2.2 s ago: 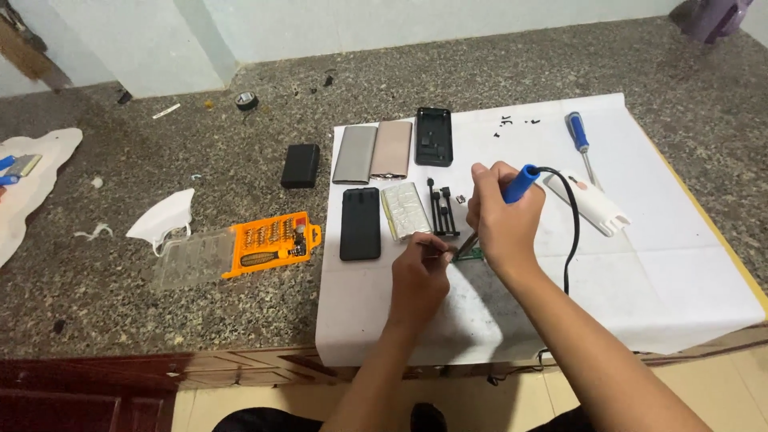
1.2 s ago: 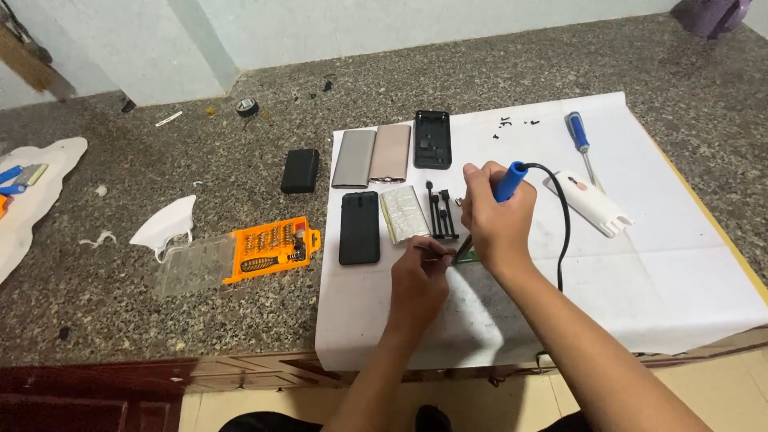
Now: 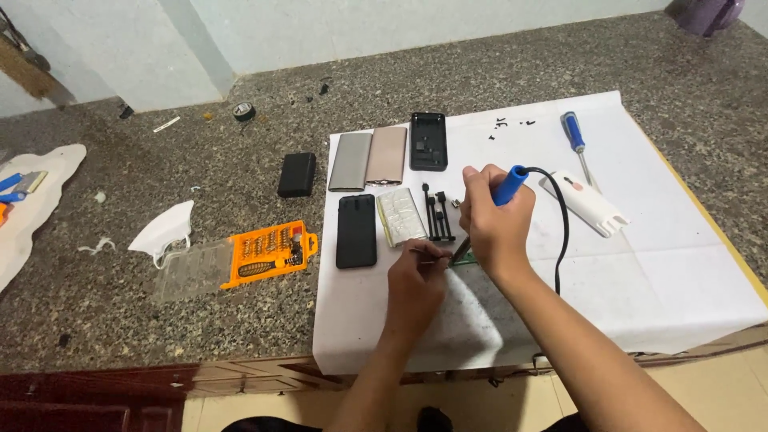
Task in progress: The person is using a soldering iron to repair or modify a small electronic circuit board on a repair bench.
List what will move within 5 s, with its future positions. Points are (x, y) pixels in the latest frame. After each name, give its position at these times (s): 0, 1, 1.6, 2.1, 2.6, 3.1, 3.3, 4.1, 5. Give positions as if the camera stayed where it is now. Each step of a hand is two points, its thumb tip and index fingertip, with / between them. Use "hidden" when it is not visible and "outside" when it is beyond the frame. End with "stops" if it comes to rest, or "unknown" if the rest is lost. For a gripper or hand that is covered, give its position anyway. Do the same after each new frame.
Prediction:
blue-handled soldering iron: (492, 208) (498, 207) (502, 207) (503, 206) (503, 206) (505, 206) stops
right hand: (469, 169)/(470, 205) (474, 168)/(475, 204) (480, 168)/(478, 203) (481, 167)/(481, 203) (480, 169)/(480, 205) (482, 170)/(485, 205) stops

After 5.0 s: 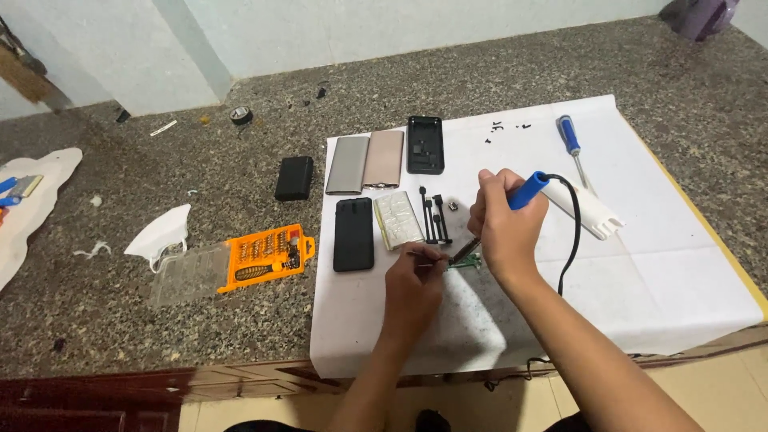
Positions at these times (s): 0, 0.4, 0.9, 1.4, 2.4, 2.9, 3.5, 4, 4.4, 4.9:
blue-handled soldering iron: (505, 210) (506, 210) (505, 209) (506, 210) (507, 209) (522, 210) (524, 218) (521, 226) stops
right hand: (482, 172)/(485, 209) (484, 172)/(489, 209) (482, 172)/(487, 208) (484, 171)/(487, 209) (487, 169)/(490, 204) (512, 161)/(524, 198) (552, 167)/(552, 185) (552, 174)/(549, 194) (557, 176)/(553, 193) (557, 178)/(554, 197)

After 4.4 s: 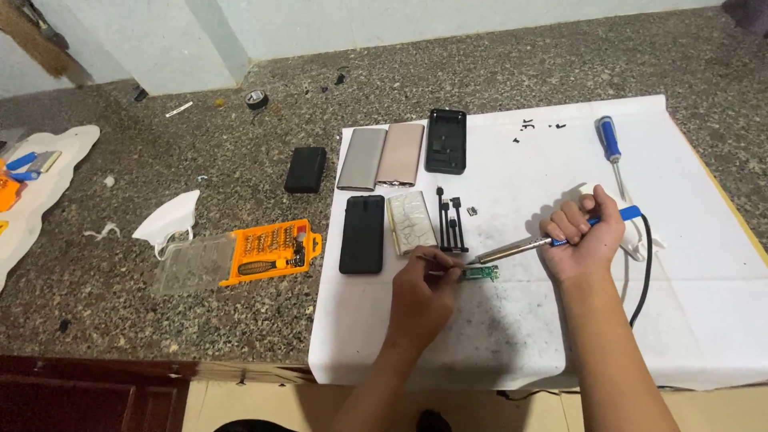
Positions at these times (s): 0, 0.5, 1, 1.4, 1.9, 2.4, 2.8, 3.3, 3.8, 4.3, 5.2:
blue-handled soldering iron: (552, 240) (553, 243) (550, 241) (550, 240) (551, 240) (554, 237) (556, 239) (559, 242) (558, 242) (558, 241) (546, 202)
right hand: (596, 187)/(590, 206) (596, 189)/(591, 210) (594, 186)/(588, 208) (591, 184)/(587, 206) (589, 189)/(586, 211) (584, 185)/(585, 208) (589, 187)/(591, 210) (593, 191)/(595, 214) (592, 190)/(594, 213) (590, 190)/(592, 213) (552, 137)/(562, 158)

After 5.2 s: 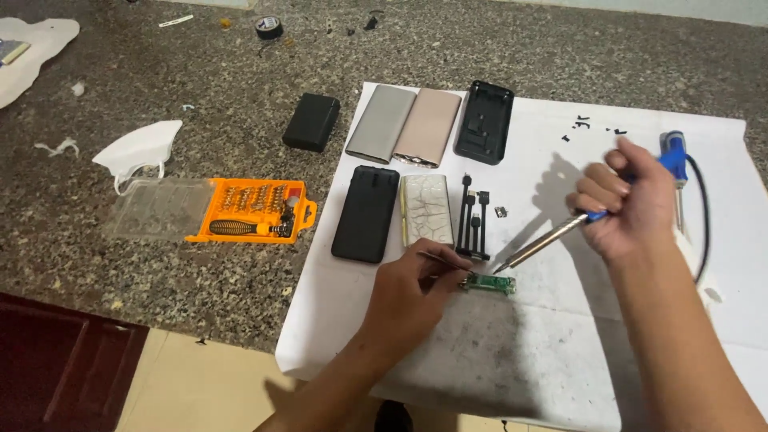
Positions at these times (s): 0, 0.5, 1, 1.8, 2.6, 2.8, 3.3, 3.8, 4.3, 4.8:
blue-handled soldering iron: (588, 217) (571, 218) stops
right hand: (616, 142)/(624, 169) (594, 148)/(598, 173) (598, 149)/(600, 176) (598, 149)/(599, 175) (600, 145)/(601, 174) (598, 146)/(602, 174) (600, 145)/(600, 173) (598, 145)/(608, 185) stops

